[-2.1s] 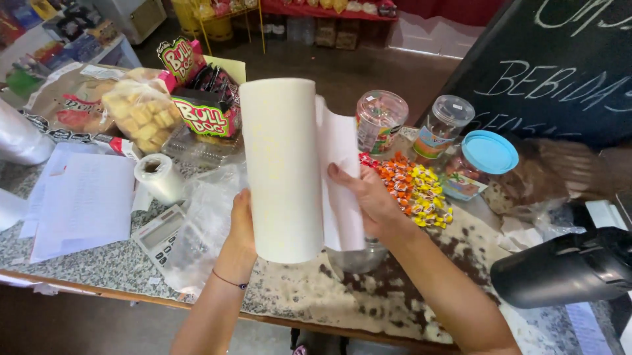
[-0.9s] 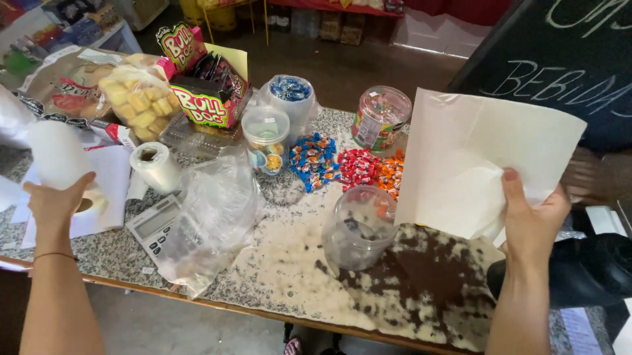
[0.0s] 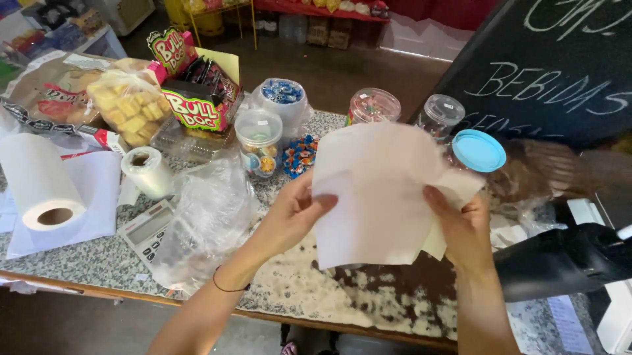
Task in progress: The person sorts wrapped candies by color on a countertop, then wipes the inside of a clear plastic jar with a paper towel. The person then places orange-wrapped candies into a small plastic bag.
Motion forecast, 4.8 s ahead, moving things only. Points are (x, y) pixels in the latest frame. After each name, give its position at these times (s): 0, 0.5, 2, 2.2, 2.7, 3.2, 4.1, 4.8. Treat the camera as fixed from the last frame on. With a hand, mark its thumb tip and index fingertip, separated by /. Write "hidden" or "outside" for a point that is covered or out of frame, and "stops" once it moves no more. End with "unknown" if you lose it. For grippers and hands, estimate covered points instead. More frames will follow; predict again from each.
paper towel sheet: (385, 195) (425, 164) (383, 135) (389, 132) (405, 119) (394, 141) (404, 128) (369, 159)
large clear plastic jar: (355, 243) (355, 243) (409, 147) (411, 135) (426, 116) (441, 123) (433, 113) (427, 113)
left hand: (339, 201)/(351, 168) (332, 200)/(326, 145) (400, 150)/(386, 110) (405, 154)/(390, 109) (405, 148)/(386, 104) (403, 154)/(394, 105) (402, 155)/(388, 100) (373, 146)/(372, 97)
right hand: (421, 183)/(427, 184) (444, 193)/(455, 167) (390, 146)/(372, 137) (383, 145)/(371, 141) (380, 147)/(369, 166) (386, 172)/(374, 161) (369, 171)/(367, 153) (372, 160)/(354, 158)

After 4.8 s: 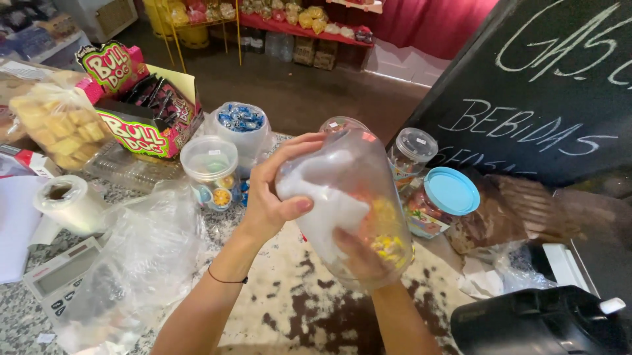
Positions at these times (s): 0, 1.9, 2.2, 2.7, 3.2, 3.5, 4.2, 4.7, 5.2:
paper towel sheet: (324, 205) (316, 181) (323, 176) (377, 172) (357, 169) (346, 168) (320, 170) (358, 159) (351, 175)
large clear plastic jar: (346, 207) (305, 140) (332, 159) (387, 211) (384, 199) (371, 190) (343, 168) (377, 183) (334, 150)
left hand: (315, 204)/(322, 139) (288, 152)/(270, 126) (327, 184)/(282, 134) (381, 237)/(342, 166) (392, 244)/(330, 158) (384, 229)/(317, 152) (336, 197)/(292, 141) (335, 173)/(336, 153) (313, 148)/(330, 149)
right hand: (327, 208)/(308, 202) (321, 225)/(313, 216) (318, 223)/(301, 218) (326, 219)/(310, 210) (345, 236)/(334, 228) (348, 238)/(336, 229) (354, 230)/(342, 217) (338, 200)/(323, 182) (382, 185)/(362, 160)

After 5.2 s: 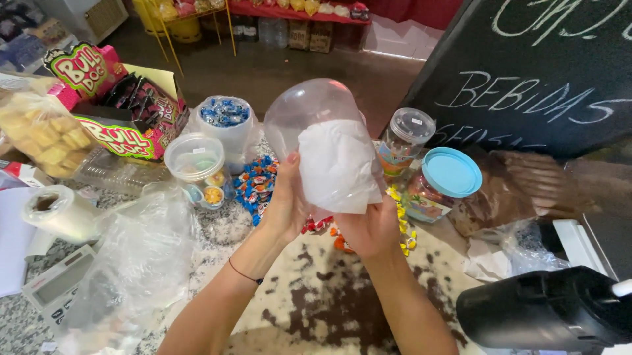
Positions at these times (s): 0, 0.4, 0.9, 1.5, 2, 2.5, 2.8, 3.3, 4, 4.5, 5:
paper towel sheet: (338, 166) (299, 162) (311, 172) (319, 181) (294, 170) (373, 180) (299, 167) (347, 186) (343, 191) (408, 151) (374, 142)
large clear plastic jar: (318, 140) (276, 128) (257, 117) (264, 119) (278, 122) (302, 128) (283, 122) (280, 127) (274, 130) (255, 121) (322, 137)
left hand: (292, 140)/(316, 139) (257, 133)/(259, 122) (283, 157)/(214, 124) (296, 177)/(229, 119) (256, 151)/(263, 125) (321, 185)/(285, 117) (260, 155)/(269, 127) (278, 166)/(245, 116) (265, 176)/(243, 105) (200, 128)/(264, 144) (279, 144)/(337, 167)
right hand: (372, 174)/(348, 149) (286, 209)/(290, 209) (322, 192)/(323, 171) (315, 198)/(320, 184) (305, 187)/(310, 185) (346, 179)/(344, 178) (311, 187)/(317, 186) (338, 188)/(345, 179) (365, 178)/(366, 169) (429, 156)/(426, 153) (381, 163)/(394, 135)

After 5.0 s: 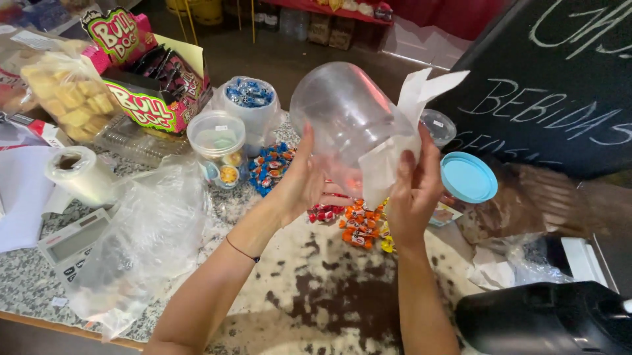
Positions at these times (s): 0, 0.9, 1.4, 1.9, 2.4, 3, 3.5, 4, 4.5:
paper towel sheet: (403, 133) (457, 147) (389, 117) (384, 117) (396, 109) (407, 111) (394, 114) (370, 112) (402, 113)
large clear plastic jar: (351, 123) (369, 159) (338, 135) (334, 134) (343, 138) (346, 136) (333, 139) (323, 145) (341, 145)
left hand: (310, 125)/(360, 156) (376, 200)/(358, 192) (364, 178)/(353, 172) (359, 171)/(349, 169) (317, 140)/(344, 137) (316, 139)/(339, 133) (299, 132)/(318, 127) (318, 140)/(321, 123) (300, 132)/(319, 124)
right hand: (408, 155)/(423, 128) (481, 143)/(490, 152) (385, 179)/(387, 119) (368, 205)/(382, 123) (376, 154)/(389, 117) (381, 159)/(397, 117) (381, 155)/(391, 116) (356, 156)/(360, 123) (378, 160)/(393, 119)

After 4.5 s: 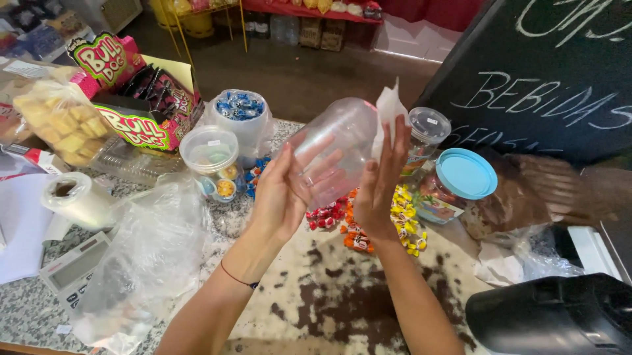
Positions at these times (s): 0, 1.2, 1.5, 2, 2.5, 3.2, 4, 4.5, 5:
paper towel sheet: (388, 116) (334, 161) (380, 150) (397, 129) (404, 176) (592, 199) (590, 189) (555, 263) (317, 307)
large clear plastic jar: (331, 153) (366, 129) (297, 104) (334, 146) (333, 139) (400, 270) (418, 261) (453, 263) (454, 268)
left hand: (287, 144)/(307, 133) (319, 171)/(325, 145) (292, 149)/(292, 124) (296, 153)/(312, 135) (317, 175)/(325, 152) (379, 293)/(378, 295) (384, 278)/(417, 270) (432, 282)/(453, 270) (208, 226)/(198, 218)
right hand: (369, 166)/(380, 123) (356, 167)/(334, 161) (402, 159)/(382, 151) (416, 162)/(401, 130) (411, 157)/(401, 181) outside (625, 189)/outside (606, 277)/(616, 277) (326, 289)/(321, 277)

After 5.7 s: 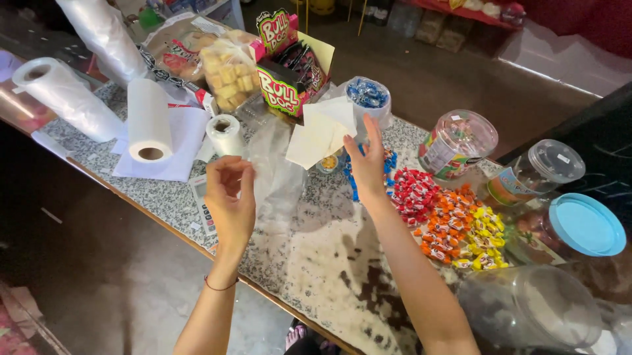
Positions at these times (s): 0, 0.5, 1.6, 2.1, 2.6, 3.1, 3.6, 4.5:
paper towel sheet: (322, 130) (309, 193) stops
small clear plastic bag: (272, 182) (398, 193) (422, 205) (404, 213) (417, 218) (419, 224) (403, 250) (420, 245)
left hand: (251, 169)/(242, 159) (396, 174)/(402, 157) (417, 215)/(403, 201) (392, 198)/(388, 175) (402, 206)/(398, 200) (407, 217)/(422, 226) (383, 239)/(395, 238) (427, 229)/(433, 224)
right hand: (345, 135)/(364, 113) (417, 204)/(429, 201) (451, 224)/(450, 213) (430, 228)/(428, 223) (444, 220)/(458, 220) (432, 237)/(430, 229) (426, 277)/(426, 251) (464, 218)/(462, 213)

